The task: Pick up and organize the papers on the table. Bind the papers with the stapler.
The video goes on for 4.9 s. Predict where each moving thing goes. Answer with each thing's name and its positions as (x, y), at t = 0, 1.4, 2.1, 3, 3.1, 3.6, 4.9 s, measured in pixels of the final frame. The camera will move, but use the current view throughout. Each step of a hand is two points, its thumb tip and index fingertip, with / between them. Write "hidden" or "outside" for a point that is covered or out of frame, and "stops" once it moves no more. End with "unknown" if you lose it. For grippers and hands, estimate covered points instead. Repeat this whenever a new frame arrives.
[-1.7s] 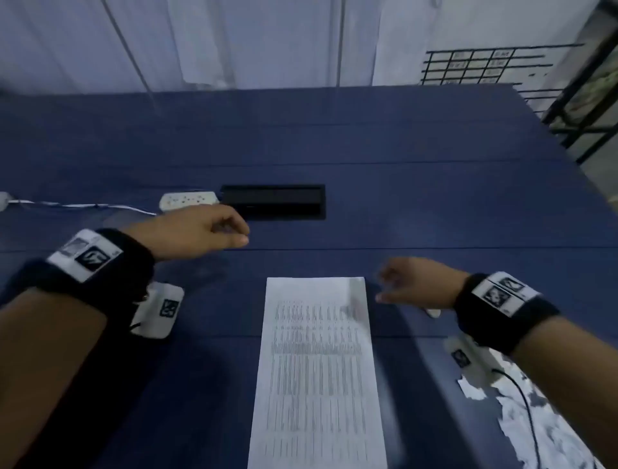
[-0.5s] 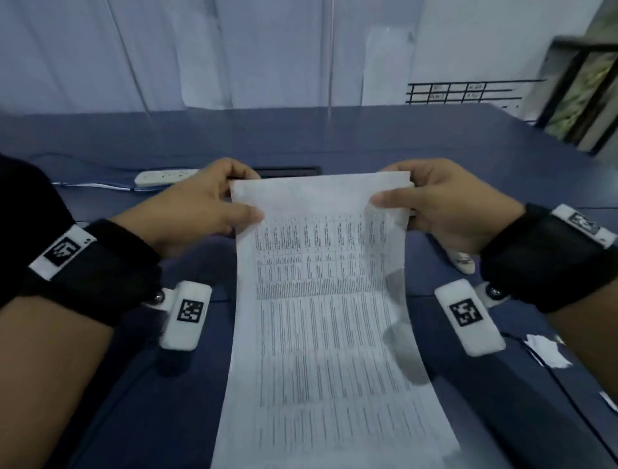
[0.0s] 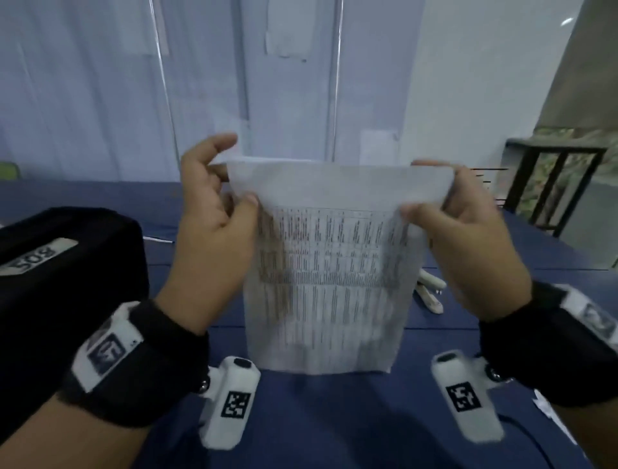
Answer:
stack of printed papers: (330, 269) (339, 267) (333, 269) (346, 282) (346, 284) (352, 299) (350, 305)
beige stapler: (429, 290) (429, 290) (457, 200) (297, 81) (298, 83) (300, 83) (301, 87)
left hand: (249, 193)/(235, 138) (276, 223)/(283, 207) (277, 224)/(282, 206) (301, 222)/(299, 239) (300, 223)/(298, 239) (297, 219)/(294, 242) (295, 217)/(298, 229)
right hand: (406, 204)/(411, 173) (461, 193)/(425, 216) (430, 216)/(428, 220) (250, 45)/(287, 105) (251, 43)/(288, 109) (246, 49)/(278, 109) (265, 74)/(284, 121)

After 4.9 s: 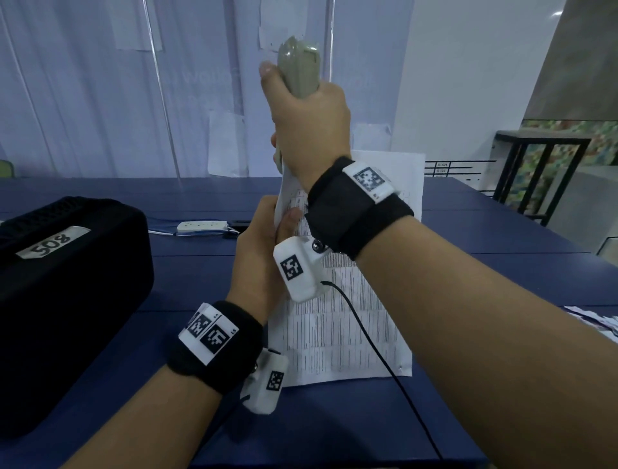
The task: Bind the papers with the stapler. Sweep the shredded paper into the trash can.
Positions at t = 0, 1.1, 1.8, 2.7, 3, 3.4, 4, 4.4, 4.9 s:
stack of printed papers: (346, 280) (321, 267) (328, 292) (334, 339) stops
beige stapler: (298, 82) (406, 256) hidden (415, 275) stops
left hand: (295, 201)/(298, 213) (272, 209)/(274, 198) (277, 226)/(281, 220) (463, 430)/(444, 391) outside/(540, 461) outside/(532, 441) outside outside outside
right hand: (265, 70)/(283, 114) (401, 273)/(406, 257) (391, 275)/(378, 275) (462, 389)/(469, 398) outside outside outside outside outside

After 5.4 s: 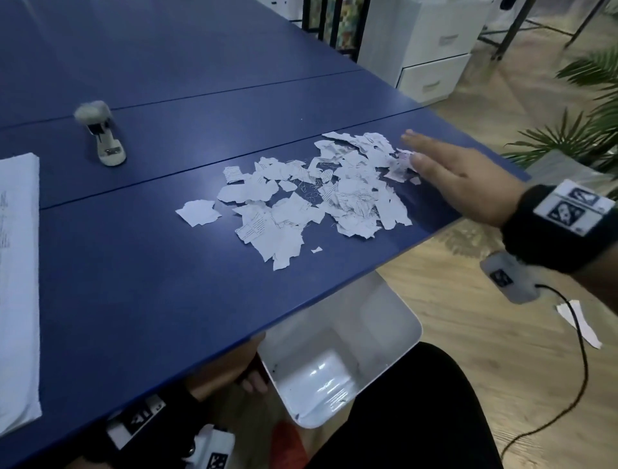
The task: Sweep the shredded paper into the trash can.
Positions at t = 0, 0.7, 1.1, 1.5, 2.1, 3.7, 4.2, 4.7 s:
pile of shredded paper: (314, 191) (307, 200) (303, 206) (303, 199) (301, 197) (300, 193) (297, 199) (297, 207)
small white trash can: (338, 348) (350, 351) (338, 365) (329, 373) (346, 359) hidden hidden (349, 352)
left hand: (270, 333)/(271, 361) (275, 329)/(274, 377) (266, 326)/(267, 392) (264, 329)/(269, 351) (266, 327)/(272, 400) unknown
right hand: (411, 161)/(398, 144) (383, 243)/(370, 210) (386, 317)/(359, 266) (320, 329)/(300, 261) (350, 256)/(333, 209) (396, 180)/(369, 162) (388, 198)/(368, 177) (385, 256)/(353, 215)

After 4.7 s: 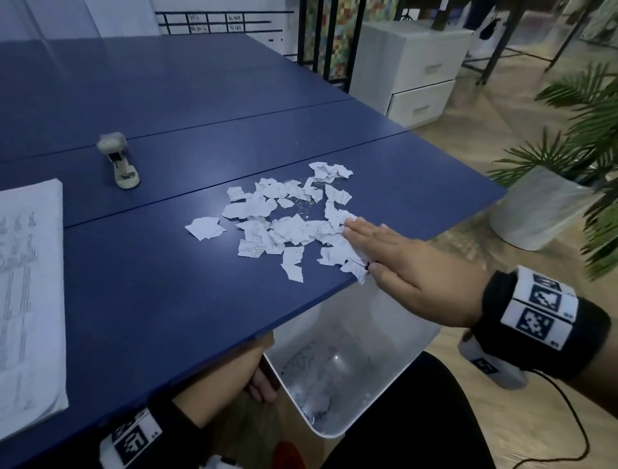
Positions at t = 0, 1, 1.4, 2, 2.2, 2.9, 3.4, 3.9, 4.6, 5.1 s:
pile of shredded paper: (295, 220) (277, 217) (275, 217) (269, 208) (269, 203) (281, 210) (281, 192) stops
small white trash can: (346, 356) (335, 364) (350, 350) (336, 375) (344, 363) (350, 353) (342, 365) (334, 366) (340, 356) (347, 358)
left hand: (275, 328)/(270, 380) (270, 332)/(266, 395) (271, 330)/(266, 396) (274, 333)/(278, 366) (267, 329)/(276, 358) (271, 336)/(279, 362) (265, 335)/(267, 393) (257, 335)/(262, 393) (255, 341)/(265, 375) (242, 364)/(247, 387)
right hand: (374, 262)/(345, 227) (334, 314)/(320, 244) (355, 246)/(340, 211) (274, 331)/(271, 247) (257, 297)/(251, 230) (292, 267)/(276, 225) (295, 309)/(267, 253) (325, 293)/(301, 255) (356, 189)/(345, 165) (351, 186)/(332, 170)

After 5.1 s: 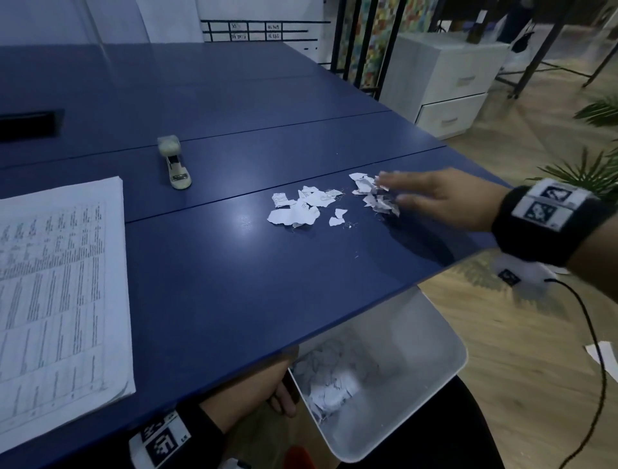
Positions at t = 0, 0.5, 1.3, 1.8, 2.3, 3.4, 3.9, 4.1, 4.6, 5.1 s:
pile of shredded paper: (323, 202) (317, 209) (322, 212) (313, 210) (306, 206) (302, 218) (286, 238) (314, 235) (329, 262) (350, 247)
small white trash can: (377, 369) (375, 368) (376, 369) (361, 380) (374, 367) (377, 371) (370, 371) (366, 373) (364, 370) (359, 385)
left hand: (273, 366)/(276, 389) (292, 347)/(285, 398) (299, 349)/(302, 394) (293, 343)/(296, 402) (292, 342)/(298, 398) (293, 352)/(294, 403) (287, 345)/(291, 378) (288, 360)/(295, 404) (279, 357)/(283, 407) (280, 353)/(284, 413)
right hand: (395, 200)/(374, 183) (387, 232)/(364, 213) (393, 242)/(374, 219) (407, 333)/(377, 283) (391, 243)/(390, 210) (310, 199)/(300, 188) (281, 247)/(266, 210) (282, 292)/(278, 230) (317, 257)/(317, 225) (332, 316)/(322, 244)

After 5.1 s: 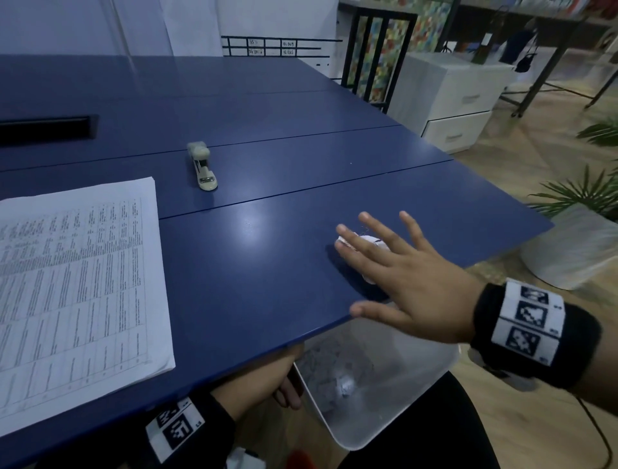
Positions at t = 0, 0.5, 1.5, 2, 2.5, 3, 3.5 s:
pile of shredded paper: (367, 248) (348, 264) (334, 394) (356, 348) hidden hidden hidden
small white trash can: (372, 377) (372, 372) (361, 376) (400, 343) (425, 308) (412, 394) (387, 415)
left hand: (296, 347)/(303, 399) (302, 344)/(304, 364) (299, 356)/(301, 383) (339, 334)/(337, 353) (334, 367)/(339, 350) (316, 396)/(311, 326) (305, 403)/(303, 322)
right hand: (352, 307)/(341, 244) (361, 275)/(344, 240) (403, 340)/(398, 334) (435, 306)/(443, 312) (469, 297)/(476, 306) (435, 454)/(440, 453) outside

